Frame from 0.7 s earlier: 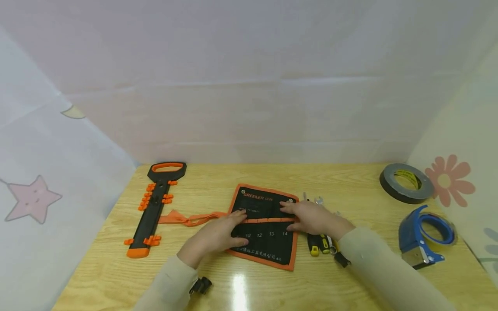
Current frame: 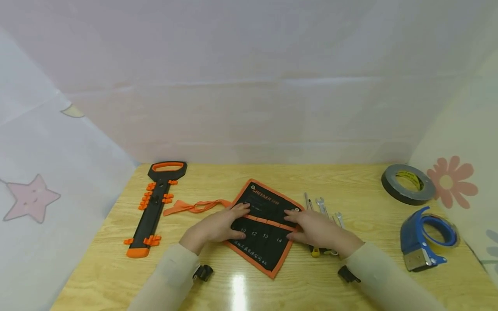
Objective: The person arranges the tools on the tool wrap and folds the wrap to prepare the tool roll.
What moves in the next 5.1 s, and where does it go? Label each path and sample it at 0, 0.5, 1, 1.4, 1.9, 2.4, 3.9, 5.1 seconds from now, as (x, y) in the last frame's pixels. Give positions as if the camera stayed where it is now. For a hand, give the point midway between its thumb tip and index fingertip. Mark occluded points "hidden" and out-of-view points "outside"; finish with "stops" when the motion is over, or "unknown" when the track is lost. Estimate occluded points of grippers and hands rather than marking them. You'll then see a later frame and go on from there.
large black screwdriver with yellow cap: (315, 251) (315, 251) (315, 251) (315, 251) (315, 251) (315, 251) (315, 251) (308, 230)
left hand: (243, 223) (237, 229) (237, 238) (236, 232) (236, 225) (238, 220) (243, 235) (237, 235)
right hand: (279, 228) (277, 212) (278, 216) (281, 220) (282, 226) (284, 230) (282, 228) (303, 238)

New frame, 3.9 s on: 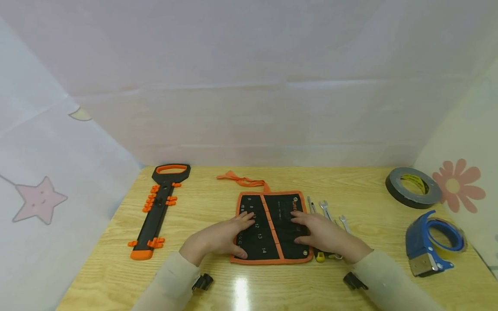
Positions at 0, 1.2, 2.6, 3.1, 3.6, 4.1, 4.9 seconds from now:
large black screwdriver with yellow cap: (320, 254) (313, 233) (321, 222) (319, 232) (311, 240) (301, 240) (284, 242)
right hand: (286, 231) (307, 241) (322, 232) (323, 234) (315, 238) (305, 239) (286, 243)

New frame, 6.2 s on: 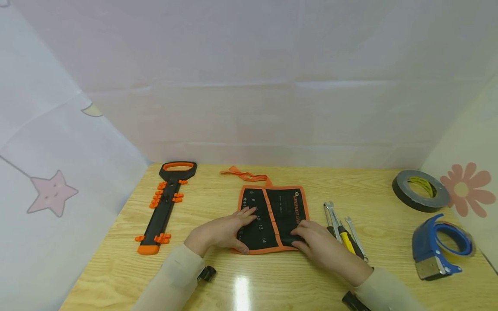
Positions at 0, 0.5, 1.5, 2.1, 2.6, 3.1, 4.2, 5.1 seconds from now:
small black and yellow screwdriver: (331, 231) (331, 231) (330, 236) (333, 229) (339, 220) (333, 219) (306, 226) (293, 224)
right hand: (285, 241) (313, 236) (326, 246) (331, 239) (339, 226) (334, 222) (308, 226) (293, 226)

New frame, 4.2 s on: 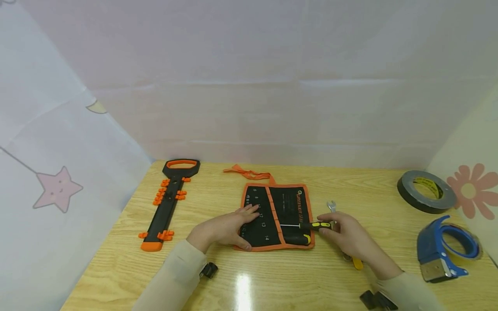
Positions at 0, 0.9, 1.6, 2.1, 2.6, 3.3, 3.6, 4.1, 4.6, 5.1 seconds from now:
small black and yellow screwdriver: (310, 225) (296, 223) (291, 227) stops
large silver combination wrench: (333, 210) (333, 210) (333, 210) (333, 210) (333, 210) (333, 210) (333, 210) (341, 230) stops
right hand: (311, 225) (296, 225) (292, 225) (291, 225) (299, 223) (329, 225) (331, 228) (330, 231) (331, 233) (335, 234)

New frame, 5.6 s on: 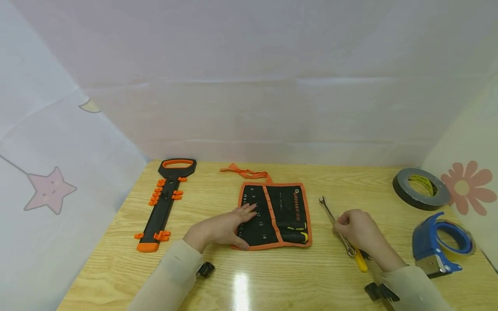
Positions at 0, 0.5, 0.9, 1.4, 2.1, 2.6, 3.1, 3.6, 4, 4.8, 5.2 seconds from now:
large silver combination wrench: (337, 227) (336, 217) (329, 210) (312, 211) (302, 215) (298, 214) (294, 215) (290, 214) (283, 214) (289, 215) (290, 215)
right hand: (330, 226) (328, 215) (322, 210) (305, 212) (294, 216) (292, 215) (290, 216) (285, 216) (278, 216) (287, 213) (300, 218)

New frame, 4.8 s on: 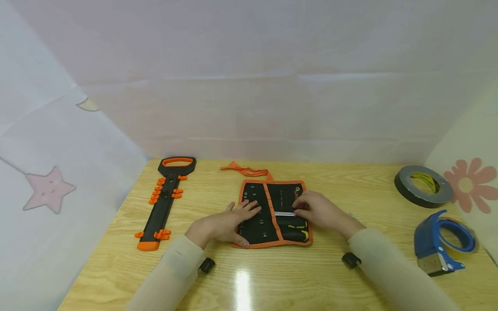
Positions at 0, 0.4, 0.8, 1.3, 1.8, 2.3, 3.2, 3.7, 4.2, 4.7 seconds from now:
right hand: (288, 211) (300, 216) (300, 215) (294, 213) (287, 214) (288, 212) (325, 220) (348, 238) (347, 247) (345, 249)

